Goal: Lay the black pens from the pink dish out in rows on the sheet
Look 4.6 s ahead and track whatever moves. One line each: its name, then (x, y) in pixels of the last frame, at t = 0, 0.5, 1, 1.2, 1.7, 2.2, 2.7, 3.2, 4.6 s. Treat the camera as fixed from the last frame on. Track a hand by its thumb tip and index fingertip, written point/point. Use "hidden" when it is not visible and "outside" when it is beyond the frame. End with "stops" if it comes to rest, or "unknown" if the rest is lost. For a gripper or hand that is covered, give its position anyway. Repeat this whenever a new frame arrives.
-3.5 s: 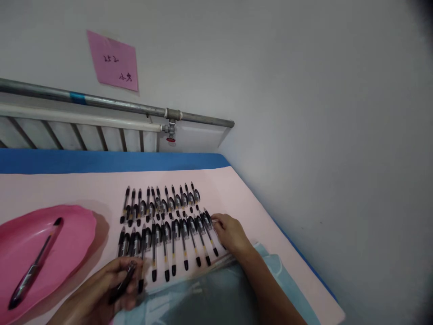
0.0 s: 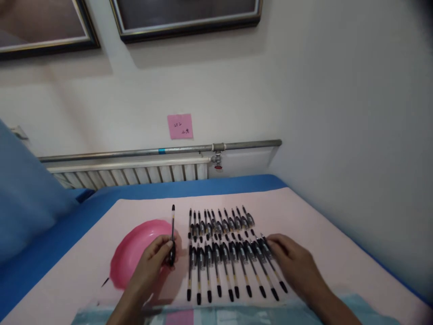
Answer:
black gel pen: (173, 235) (273, 258) (288, 235) (280, 239) (284, 237) (288, 237) (287, 248) (284, 248) (291, 255)
clear and black pen cap: (172, 255) (257, 280) (243, 274) (240, 271) (239, 270) (239, 273) (239, 273) (240, 273) (244, 281)
left hand: (175, 238)/(177, 239) (263, 261)/(262, 270) (250, 260)/(250, 275) (247, 258)/(246, 273) (243, 259)/(241, 269) (244, 262)/(242, 270) (246, 263)/(242, 272) (247, 263)/(243, 273) (246, 263)/(250, 267)
right hand: (270, 240)/(266, 242) (270, 245)/(264, 250) (282, 228)/(280, 236) (283, 230)/(278, 238) (286, 245)/(273, 229) (293, 244)/(280, 238) (295, 258)/(284, 248) (296, 258)/(283, 248) (255, 280)/(246, 277)

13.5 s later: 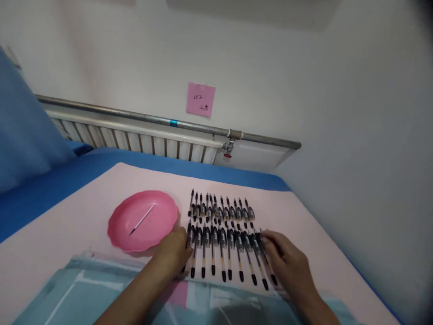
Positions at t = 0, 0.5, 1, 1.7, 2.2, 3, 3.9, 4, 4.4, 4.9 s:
black gel pen: (187, 240) (187, 230) (183, 217) (195, 221) (197, 220) (197, 218) (187, 214) (187, 214) (152, 208) (141, 214)
clear and black pen cap: (192, 235) hidden hidden (215, 199) (219, 199) (213, 202) (199, 208) (199, 210) (161, 203) (147, 206)
left hand: (189, 244)/(185, 240) (185, 235)/(183, 232) (182, 229)/(178, 234) (193, 231)/(190, 236) (195, 232)/(190, 236) (194, 232)/(189, 237) (193, 221)/(191, 232) (191, 221)/(190, 232) (151, 212)/(151, 219) (167, 216)/(164, 217)
right hand: (267, 237)/(261, 235) (201, 219)/(198, 223) (186, 229)/(189, 228) (217, 194)/(217, 200) (221, 195)/(222, 201) (217, 198)/(215, 203) (197, 209)/(198, 220) (196, 209)/(197, 220) (202, 210)/(201, 209) (206, 215)/(203, 217)

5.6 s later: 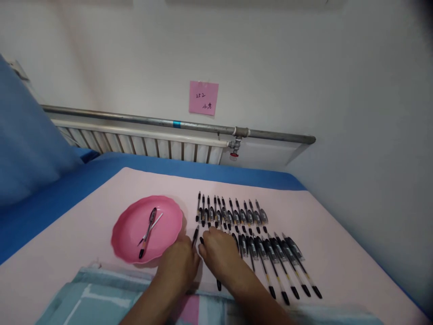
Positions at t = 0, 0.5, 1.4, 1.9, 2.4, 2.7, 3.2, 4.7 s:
black gel pen: (195, 240) (203, 238) (204, 233) (201, 233) (200, 232) (175, 219) (155, 218) (153, 234)
black gel pen: (219, 283) (219, 283) (219, 283) (219, 283) (219, 283) (219, 283) (219, 283) (208, 238)
clear and black pen cap: (220, 228) (228, 214) (208, 226) (205, 226) (204, 227) (180, 209) (157, 215) (158, 216)
clear and black pen cap: (218, 245) (218, 245) hidden hidden hidden hidden hidden (229, 215)
left hand: (195, 247)/(193, 249) (199, 241)/(205, 236) (207, 233)/(205, 243) (203, 233)/(202, 243) (201, 235)/(202, 245) (176, 223)/(176, 231) (155, 219)/(151, 225) (202, 245)/(203, 249)
right hand: (204, 242)/(204, 244) (231, 204)/(231, 212) (211, 216)/(215, 220) (208, 217)/(213, 223) (205, 218)/(210, 227) (209, 217)/(209, 216) (216, 218)/(216, 215) (230, 207)/(231, 214)

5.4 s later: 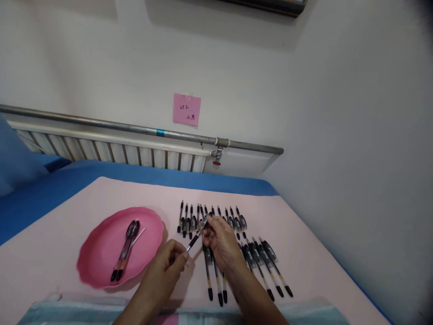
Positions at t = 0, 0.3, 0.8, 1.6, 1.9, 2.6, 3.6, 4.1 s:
black gel pen: (190, 246) (189, 245) (183, 245) (180, 242) (155, 229) (116, 223) (136, 234) (130, 245)
black gel pen: (207, 270) (207, 270) (207, 270) (207, 270) (207, 270) (207, 270) (207, 270) (190, 258)
clear and black pen cap: (204, 224) (198, 232) (187, 238) (185, 238) (163, 220) (123, 218) (139, 227) (140, 227)
left hand: (190, 248)/(185, 258) (188, 247)/(183, 256) (187, 243)/(181, 252) (183, 240)/(179, 251) (159, 233)/(151, 245) (115, 225)/(111, 231) (132, 241)/(125, 245) (182, 258)/(182, 259)
right hand: (206, 215)/(210, 222) (200, 220)/(205, 226) (189, 231)/(192, 235) (185, 230)/(190, 240) (191, 229)/(191, 230) (186, 238)/(185, 239) (214, 244)/(210, 248) (200, 251)/(199, 252)

